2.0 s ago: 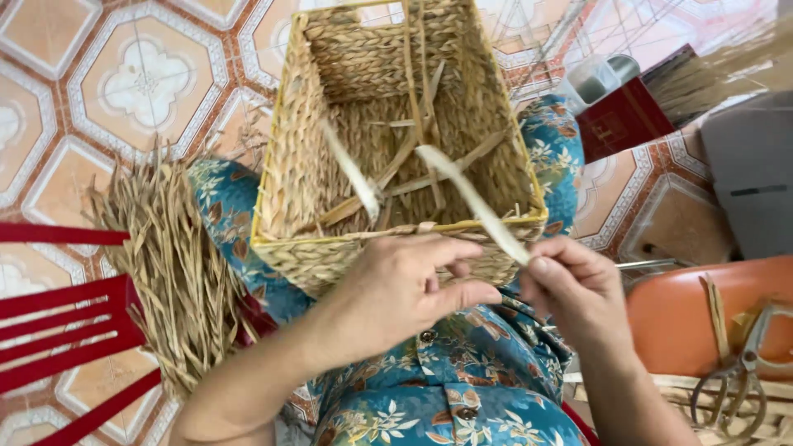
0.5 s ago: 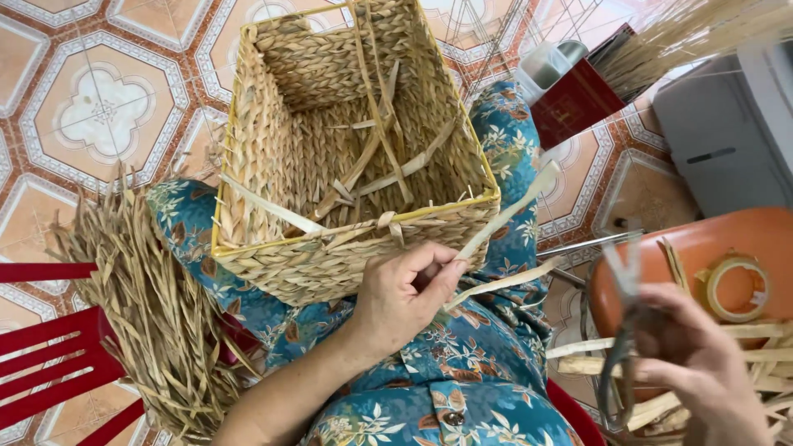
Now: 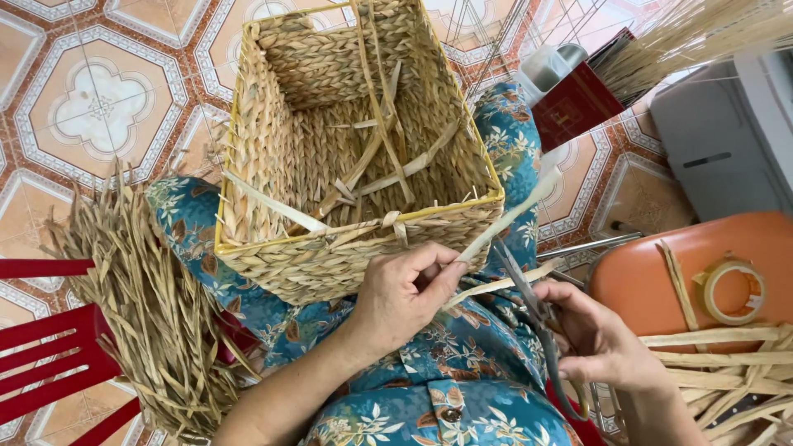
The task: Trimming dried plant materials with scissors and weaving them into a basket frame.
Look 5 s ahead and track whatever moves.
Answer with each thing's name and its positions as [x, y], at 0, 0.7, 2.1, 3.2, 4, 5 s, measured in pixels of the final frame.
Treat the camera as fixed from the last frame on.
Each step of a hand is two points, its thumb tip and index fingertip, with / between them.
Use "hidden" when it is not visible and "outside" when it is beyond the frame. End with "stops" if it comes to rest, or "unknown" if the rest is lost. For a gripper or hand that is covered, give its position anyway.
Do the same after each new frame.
metal scissors: [540, 325] [559, 329] [656, 318] stops
long pale dried plant strip: [498, 228] [507, 252] [508, 289] [438, 248] [442, 227] [432, 220]
left hand: [462, 269]/[459, 267] [467, 283]/[465, 281] [494, 316]/[492, 302] [376, 236]/[399, 212] [363, 224]/[392, 189] [403, 220]/[397, 215]
right hand: [556, 372]/[530, 293] [588, 361]/[549, 297] [569, 279]/[579, 243] [438, 253]/[436, 245] [492, 221]/[487, 210] [451, 237]/[452, 220]

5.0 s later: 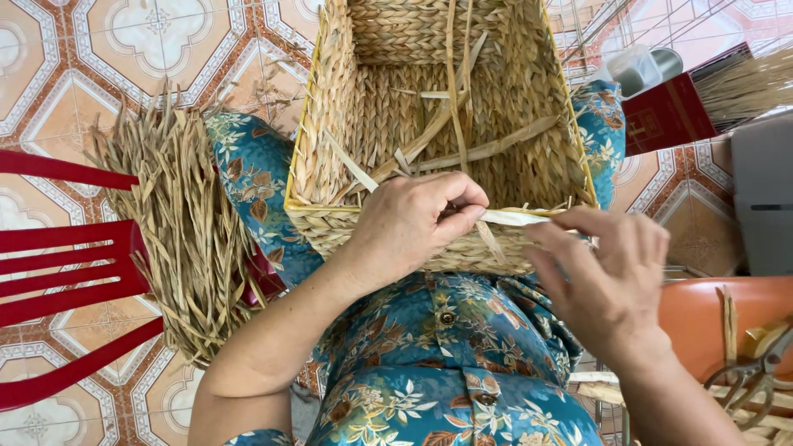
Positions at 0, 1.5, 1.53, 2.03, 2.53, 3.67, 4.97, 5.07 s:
long pale dried plant strip: [513, 218] [490, 215] [487, 214] [521, 212] [525, 200] [536, 65] [531, 96] [529, 101]
left hand: [482, 212]/[474, 206] [475, 216]/[490, 195] [476, 218]/[489, 198] [490, 205]/[481, 200] [498, 211]/[491, 204] [497, 201]/[479, 204] [497, 218]/[476, 203] [498, 218]/[479, 202]
right hand: [528, 241]/[536, 223] [490, 231]/[498, 220] [493, 227]/[501, 217] [543, 228]/[551, 208] [548, 200]/[540, 180] outside/[669, 19] [522, 118]/[509, 108] [521, 123]/[508, 114]

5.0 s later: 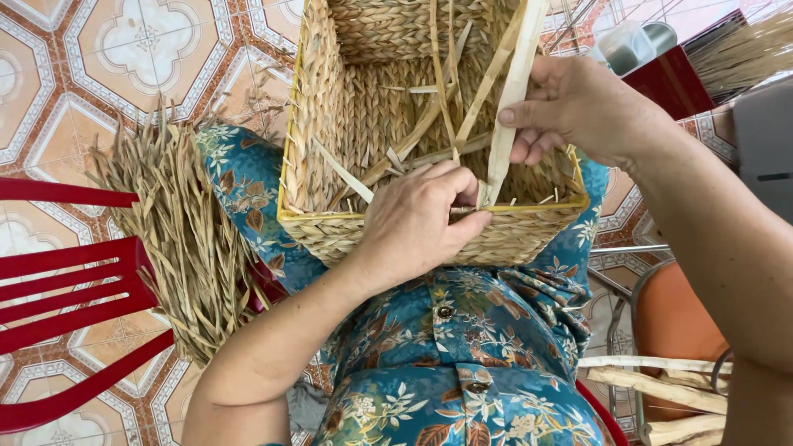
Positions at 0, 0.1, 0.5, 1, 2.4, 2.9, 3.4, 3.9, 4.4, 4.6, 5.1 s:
woven rectangular basket with yellow frame: [430, 121] [432, 123] [432, 123] [422, 125] [418, 129] [417, 131] [426, 133] [408, 72] [407, 96] [405, 98] [395, 102]
long pale dried plant strip: [514, 93] [513, 98] [510, 101] [488, 157] [538, 337] [513, 354] [531, 351] [355, 320] [362, 320] [374, 332] [455, 329]
left hand: [487, 220]/[464, 205] [488, 219]/[468, 204] [479, 221]/[463, 194] [471, 201]/[462, 204] [465, 219]/[471, 203] [463, 209]/[479, 191] [474, 254]/[486, 234] [440, 178]/[455, 166] [443, 184]/[456, 162] [441, 198]/[457, 172] [435, 205]/[431, 194]
right hand: [507, 115]/[494, 105] [506, 121]/[493, 111] [499, 126]/[487, 118] [512, 196]/[518, 161] outside outside [526, 272]/[546, 231] [487, 196]/[506, 172] [451, 223]/[449, 206] [442, 232]/[423, 228] [494, 261]/[476, 251]

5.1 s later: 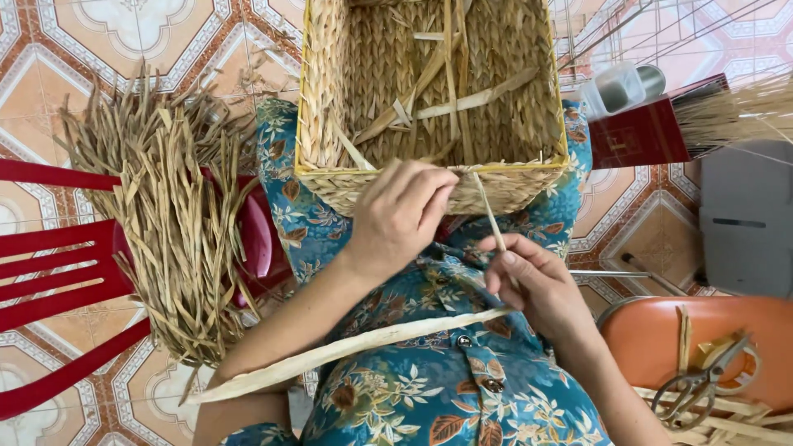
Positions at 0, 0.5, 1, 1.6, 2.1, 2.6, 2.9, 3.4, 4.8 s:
long pale dried plant strip: [458, 321] [550, 278] [485, 260] [486, 272] [449, 266] [450, 263] [480, 261] [509, 271] [453, 256]
left hand: [457, 198]/[455, 186] [477, 204]/[491, 201] [473, 233]/[481, 228] [467, 227]/[469, 223] [465, 191]/[464, 189] [458, 196]/[469, 195] [469, 208]/[473, 204] [486, 224]/[491, 214] [454, 172]/[472, 159]
right hand: [502, 259]/[485, 247] [582, 301]/[568, 297] [497, 272]/[496, 250] [492, 287]/[492, 277] [467, 289]/[461, 272] [468, 228]/[455, 226] [481, 255]/[469, 249] [529, 305]/[511, 308] [458, 305]/[464, 295]

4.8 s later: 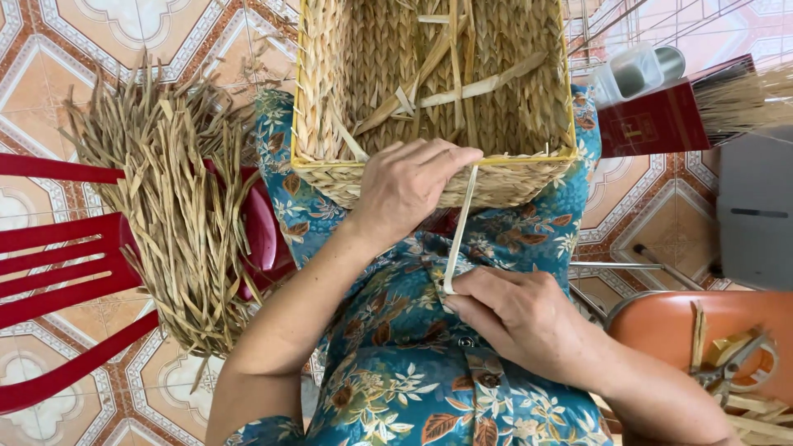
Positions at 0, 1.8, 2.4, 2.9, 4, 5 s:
long pale dried plant strip: [454, 254] [567, 60] [491, 7] [476, 31] [450, 83] [594, 278]
left hand: [455, 167]/[474, 154] [483, 159]/[467, 171] [485, 187]/[472, 177] [481, 188]/[472, 171] [473, 171]/[455, 179] [466, 178]/[459, 169]
right hand: [458, 304]/[465, 293] outside/[683, 4] [526, 79]/[519, 81] [518, 81]/[513, 78] [490, 202]/[486, 186] unknown

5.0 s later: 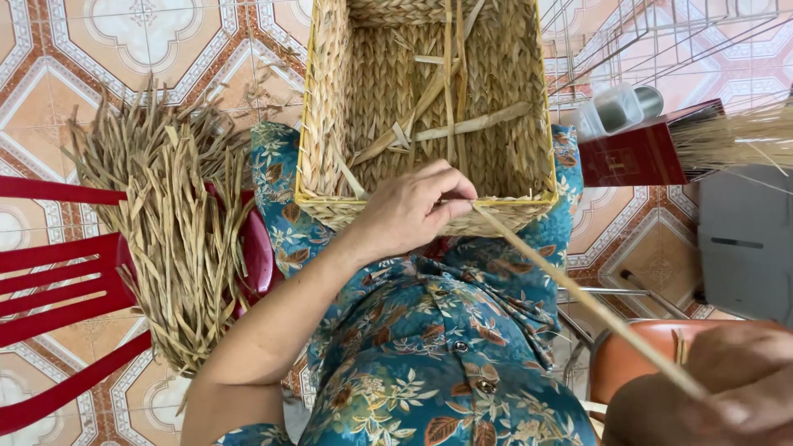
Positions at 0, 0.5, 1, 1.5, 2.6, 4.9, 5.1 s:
long pale dried plant strip: [589, 304] [570, 86] [594, 91] [564, 88] [487, 108] [576, 97] [556, 89]
left hand: [466, 203]/[459, 194] [488, 200]/[478, 194] [480, 193]/[470, 196] [479, 209]/[471, 192] [471, 191]/[457, 193] [502, 209]/[490, 197] [493, 207]/[482, 193]

